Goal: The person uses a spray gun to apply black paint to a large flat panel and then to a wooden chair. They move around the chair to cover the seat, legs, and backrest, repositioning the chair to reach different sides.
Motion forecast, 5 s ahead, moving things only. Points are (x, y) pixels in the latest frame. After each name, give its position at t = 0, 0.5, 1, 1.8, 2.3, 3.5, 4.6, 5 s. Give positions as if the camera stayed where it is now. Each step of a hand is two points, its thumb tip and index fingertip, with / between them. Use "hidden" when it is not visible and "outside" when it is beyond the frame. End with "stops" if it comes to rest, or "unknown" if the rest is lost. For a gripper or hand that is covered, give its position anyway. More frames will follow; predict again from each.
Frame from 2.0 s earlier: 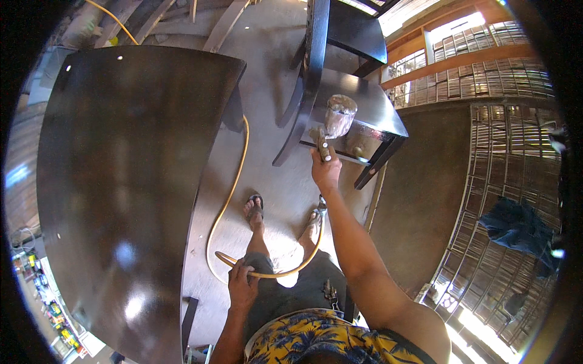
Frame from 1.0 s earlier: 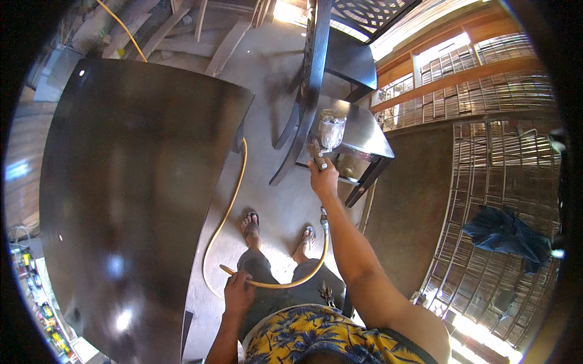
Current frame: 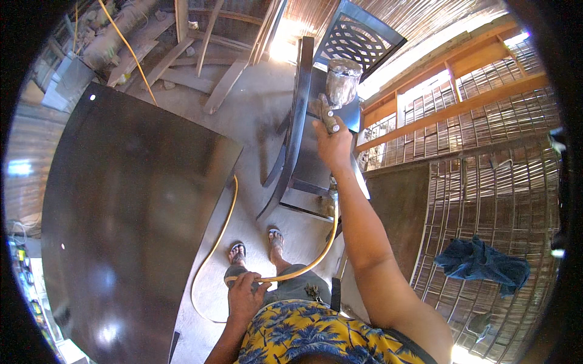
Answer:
metal spray gun with cup: (335, 98) (350, 55) (345, 76) (319, 152) (319, 155) (313, 131) (350, 210) (383, 217)
yellow air hose: (230, 280) (233, 275) (231, 277) (232, 282) (223, 281) (210, 285) (210, 273) (231, 272)
left hand: (267, 285)/(258, 279) (277, 272)/(270, 264) (275, 275)/(269, 269) (271, 289)/(268, 283) (254, 299)/(249, 289) (239, 301)/(235, 295) (237, 300)/(235, 294) (264, 299)/(264, 290)
right hand: (316, 123)/(325, 124) (327, 75)/(337, 79) (325, 99)/(336, 102) (310, 174)/(317, 173) (304, 177)/(312, 175) (292, 150)/(303, 151) (331, 216)/(334, 221) (363, 221)/(369, 222)

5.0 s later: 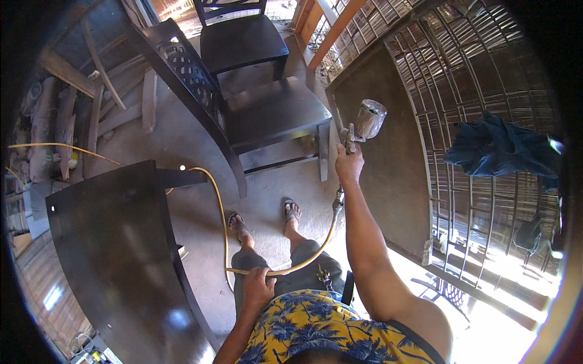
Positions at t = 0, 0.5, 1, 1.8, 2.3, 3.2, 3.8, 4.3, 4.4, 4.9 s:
metal spray gun with cup: (360, 130) (288, 139) (263, 146) (404, 223) (393, 209) (403, 219) (425, 248) (424, 263) stops
black wooden lattice-back chair: (244, 114) (244, 114) (244, 114) (241, 116) (241, 128) (252, 161) (303, 165) (321, 193) (326, 201) (315, 184)
yellow air hose: (229, 269) (221, 276) (217, 277) (225, 223) (234, 235) (238, 269) (266, 275) (279, 278) stops
left hand: (274, 280)/(268, 271) (263, 290)/(257, 283) (255, 291)/(247, 280) (138, 21)/(150, 24) (134, 50)/(139, 62) (203, 217)/(197, 212) (359, 241)/(351, 182) (389, 287)/(381, 255) (395, 277)/(389, 252) (369, 224)/(362, 188)
right hand: (338, 146)/(348, 143) (275, 164)/(285, 159) (257, 171)/(262, 176) (386, 234)/(381, 236) (374, 227)/(365, 229) (385, 237)/(375, 239) (406, 258)/(395, 257) (409, 270)/(404, 264) (409, 270)/(403, 264) (407, 271)/(397, 267)

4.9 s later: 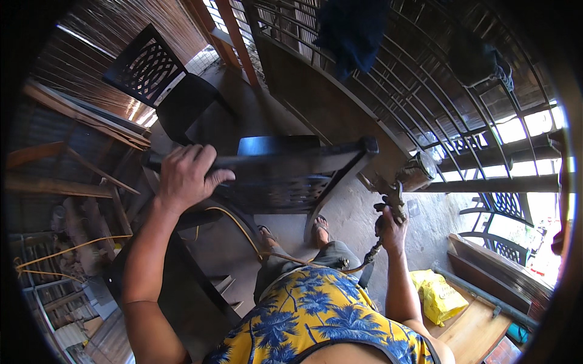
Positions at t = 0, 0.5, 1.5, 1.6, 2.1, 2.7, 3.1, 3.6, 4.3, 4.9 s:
metal spray gun with cup: (404, 187) (395, 179) (339, 179) (335, 173) (308, 168) (288, 161) (287, 161) (298, 170) (280, 168) (247, 169)
black wooden lattice-back chair: (278, 173) (256, 157) (227, 134) (224, 139) (239, 146) (229, 146) (237, 155) (247, 149) (231, 156) (211, 164)
yellow air hose: (261, 255) (261, 258) (261, 261) (261, 255) (270, 232) (261, 236) stops
left hand: (239, 175)/(212, 158) (197, 152)/(173, 151) (158, 89)/(140, 85) (156, 88)/(136, 92) (202, 155)/(181, 148) (283, 246)/(280, 250) (283, 245)/(280, 248) (285, 246)/(281, 248) stops
right hand: (388, 203)/(379, 205) (378, 204)/(373, 199) (331, 209)/(334, 206) (326, 198)/(330, 193) (303, 190)/(308, 186) (281, 179)/(285, 175) (280, 177)/(286, 176) (285, 183)/(291, 184) (274, 183)/(278, 182) (245, 179)/(248, 178)

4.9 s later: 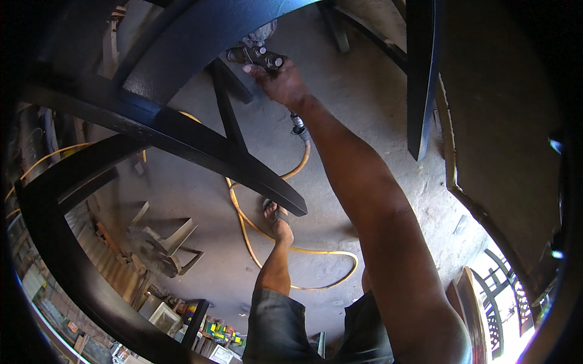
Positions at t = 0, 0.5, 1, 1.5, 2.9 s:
metal spray gun with cup: (257, 50) (276, 70) (279, 83) (276, 91) (323, 48)
black wooden lattice-back chair: (200, 36) (196, 39) (200, 37) (201, 38) (217, 34)
right hand: (244, 71)/(252, 69) (266, 93)/(276, 91) (271, 107)/(284, 102) (270, 117)/(277, 110) (295, 72)/(308, 73)

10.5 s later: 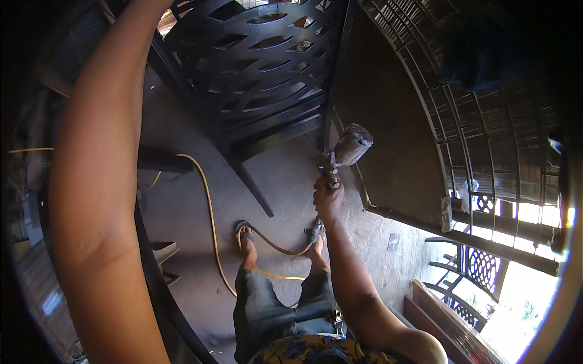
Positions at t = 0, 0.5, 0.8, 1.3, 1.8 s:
metal spray gun with cup: (341, 159) (360, 139) (368, 152) (334, 151) (323, 152)
black wooden lattice-back chair: (264, 91) (254, 71) (245, 76) (283, 96) (263, 99)
yellow air hose: (240, 231) (235, 248) (231, 256) (244, 266) (238, 266)
right hand: (317, 174)/(319, 179) (335, 155)/(337, 159) (345, 171)/(346, 180) (319, 175)/(327, 172) (305, 178)/(310, 171)

